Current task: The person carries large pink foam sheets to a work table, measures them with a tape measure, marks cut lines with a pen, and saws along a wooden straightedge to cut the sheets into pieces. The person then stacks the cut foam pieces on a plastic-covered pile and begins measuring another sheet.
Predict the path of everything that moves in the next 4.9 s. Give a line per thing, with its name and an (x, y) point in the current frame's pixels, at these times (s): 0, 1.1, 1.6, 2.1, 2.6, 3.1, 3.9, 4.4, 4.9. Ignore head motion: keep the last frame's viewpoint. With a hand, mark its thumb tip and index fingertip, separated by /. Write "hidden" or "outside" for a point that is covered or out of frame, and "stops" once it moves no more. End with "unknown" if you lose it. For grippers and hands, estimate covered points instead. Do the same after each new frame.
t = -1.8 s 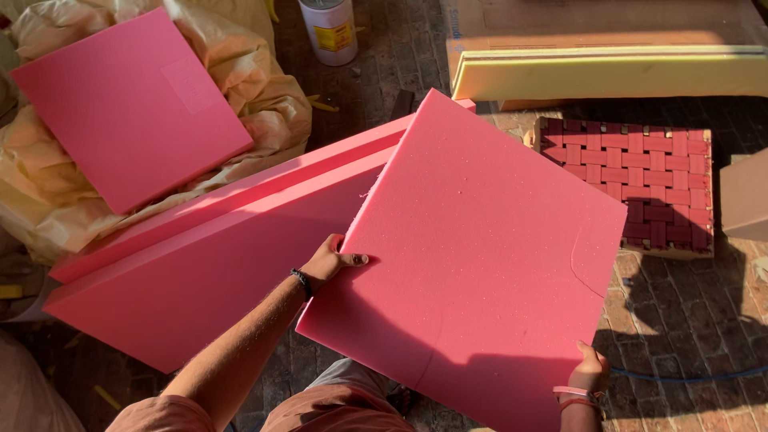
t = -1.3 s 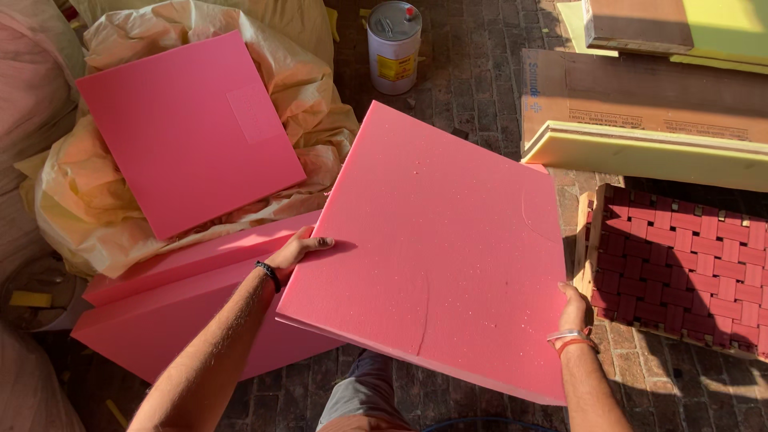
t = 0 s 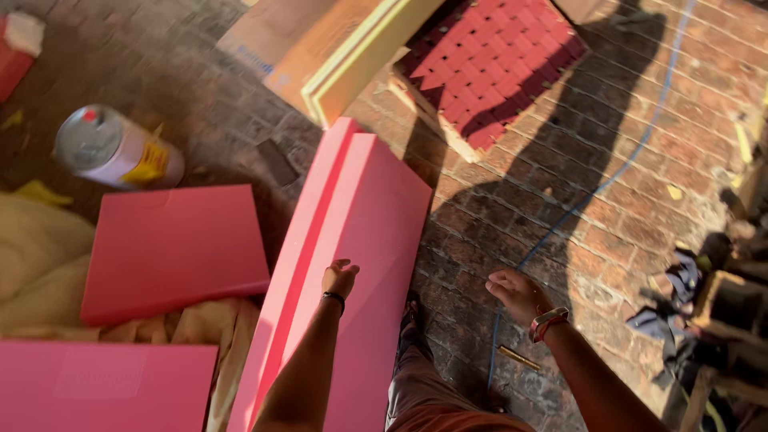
left hand: (358, 265)/(348, 258) outside outside outside outside outside outside outside outside
right hand: (488, 282)/(491, 278) outside outside outside outside outside outside outside outside

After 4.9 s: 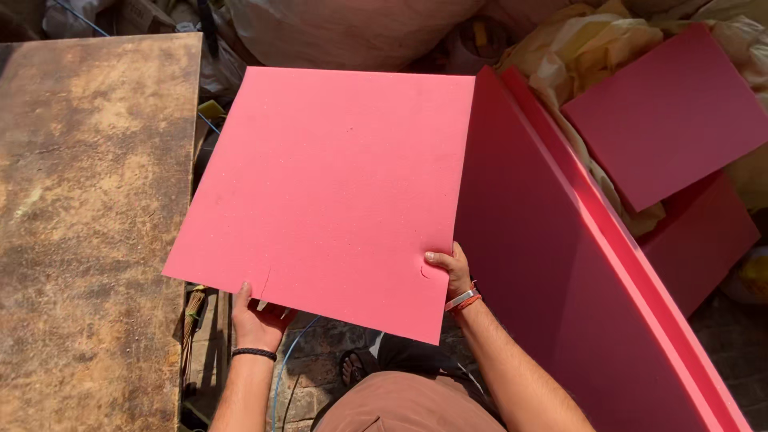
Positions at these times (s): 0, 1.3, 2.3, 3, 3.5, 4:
square pink foam piece: (336, 192) (657, 179) (657, 179) (657, 179) (657, 179) hidden
long pink foam sheet: (564, 276) (584, 253) (520, 268) (505, 267) (511, 214) outside
left hand: (249, 284)/(265, 278) (524, 253)/(517, 258) (497, 282)/(499, 264) (482, 232)/(502, 226) (506, 175)/(530, 160) unknown
right hand: (427, 251)/(417, 245) (610, 279)/(616, 281) (538, 326)/(563, 301) (543, 330)/(554, 312) (607, 316)/(612, 291) (485, 60)/outside

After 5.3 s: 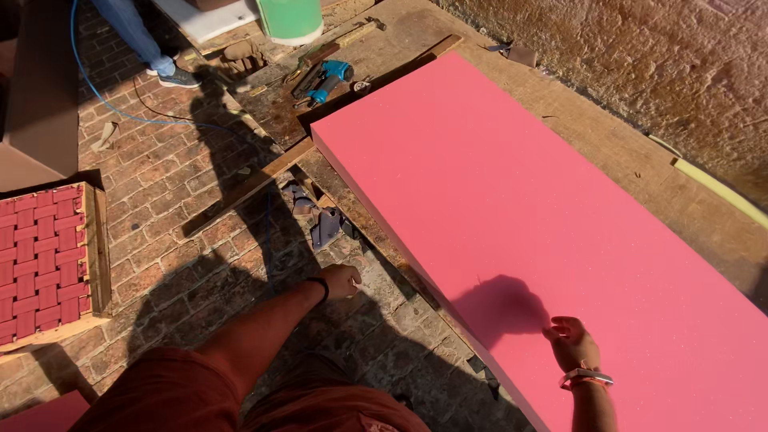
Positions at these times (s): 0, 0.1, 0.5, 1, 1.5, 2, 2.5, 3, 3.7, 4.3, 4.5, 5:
long wooden straightedge: (306, 146) (306, 146) (306, 146) (313, 138) (348, 119) stops
long pink foam sheet: (552, 246) (552, 246) (552, 246) (552, 246) (546, 296) (517, 303) (526, 285) (510, 296) stops
tape measure: (360, 86) (360, 86) (360, 86) (360, 86) (360, 86) (360, 86) (360, 86) (360, 86) (354, 104) (363, 135) (394, 206) (398, 228)
left hand: (358, 291)/(360, 281) (345, 278)/(345, 268) (295, 206)/(289, 189) (258, 184)/(255, 170) (356, 157)/(343, 155) (315, 181)/(314, 187) (319, 168)/(309, 173) (320, 134)/(323, 127) (356, 127)/(368, 120) (364, 164)/(386, 149) (395, 234)/(417, 216) (395, 235)/(393, 238)
right hand: (547, 328)/(557, 320) (502, 285)/(511, 276) (393, 207)/(399, 197) (378, 196)/(390, 193) (436, 259)/(436, 265) (446, 329)/(440, 354) (429, 330)/(424, 352) (359, 160)/(362, 167) (369, 169)/(357, 177) (383, 186)/(382, 190) (404, 222)/(401, 229) outside/(580, 417)

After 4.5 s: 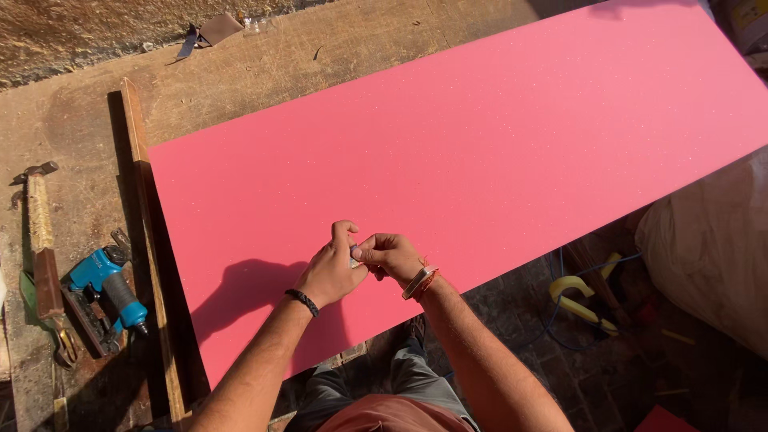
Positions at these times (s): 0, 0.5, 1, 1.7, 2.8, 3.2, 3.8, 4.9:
tape measure: (354, 256) (353, 258) (387, 246) (432, 238) (309, 276) (320, 269) (200, 314) (261, 287)
left hand: (363, 263)/(352, 231) (350, 261)/(349, 265) (380, 248)/(373, 255) (423, 240)/(415, 244) (309, 275)/(306, 272) (331, 266)/(328, 264) (218, 308)/(221, 306) (280, 278)/(281, 285)
right hand: (356, 249)/(359, 254) (589, 172)/(566, 178) (567, 169)/(551, 177) (537, 187)/(525, 198) (487, 202)/(490, 221) (354, 253)/(360, 247) (374, 244)/(379, 238) (218, 268)/(222, 259)

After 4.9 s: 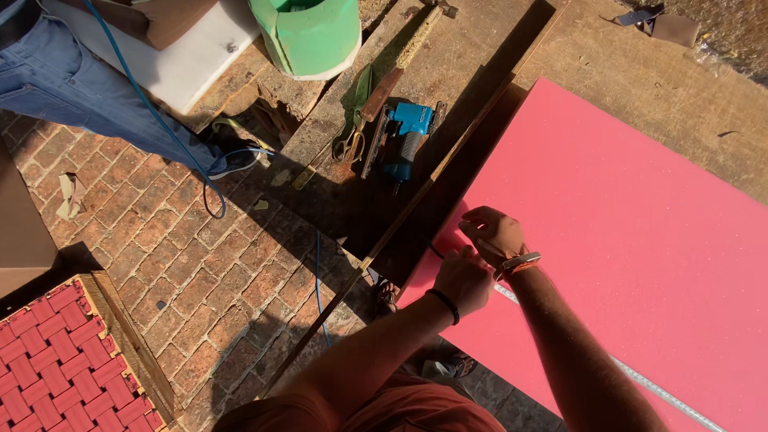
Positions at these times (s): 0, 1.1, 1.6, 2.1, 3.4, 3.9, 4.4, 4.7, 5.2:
tape measure: (482, 281) (461, 307) (476, 298) (594, 378) outside (705, 431) outside outside outside
hacksaw blade: hidden hidden (544, 218) outside outside outside outside outside outside
left hand: (487, 280)/(480, 284) (495, 316)/(494, 311) (486, 303)/(483, 303) (602, 386)/(588, 374) outside outside outside outside outside
right hand: (464, 225)/(467, 218) (425, 212)/(441, 214) (545, 283)/(542, 276) outside outside outside outside outside outside

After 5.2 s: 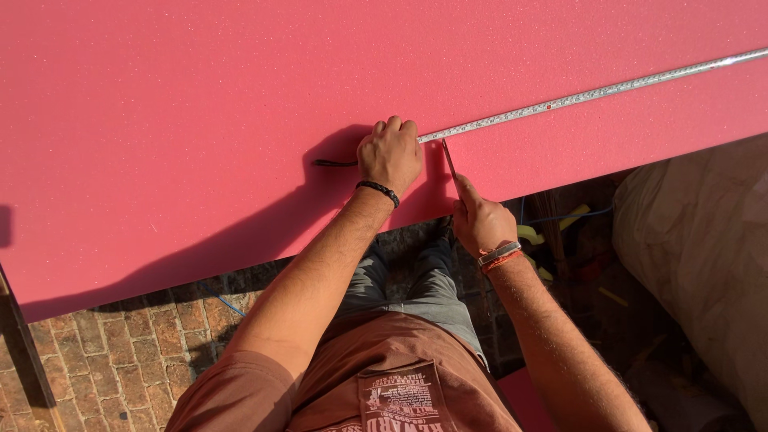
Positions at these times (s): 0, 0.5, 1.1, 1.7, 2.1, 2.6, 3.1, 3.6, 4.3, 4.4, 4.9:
tape measure: (408, 143) (405, 141) (404, 137) (409, 140) (415, 76) outside outside outside stops
hacksaw blade: (460, 192) (457, 191) (454, 191) (467, 212) (474, 199) (443, 105) (429, 107) (440, 100) (430, 85) (438, 84) (442, 83)
left hand: (411, 145)/(404, 139) (408, 139)/(401, 136) (408, 139)/(400, 134) (410, 135)/(403, 140) (414, 76)/(420, 79) outside outside outside stops
right hand: (458, 201)/(457, 172) (456, 198)/(456, 170) (452, 198)/(453, 170) (464, 210)/(461, 180) (465, 167)/(482, 135) (434, 74)/(443, 52) (417, 77)/(427, 49) (425, 75)/(429, 29) (419, 56)/(418, 12) (426, 54)/(426, 11) (430, 51)/(426, 11)

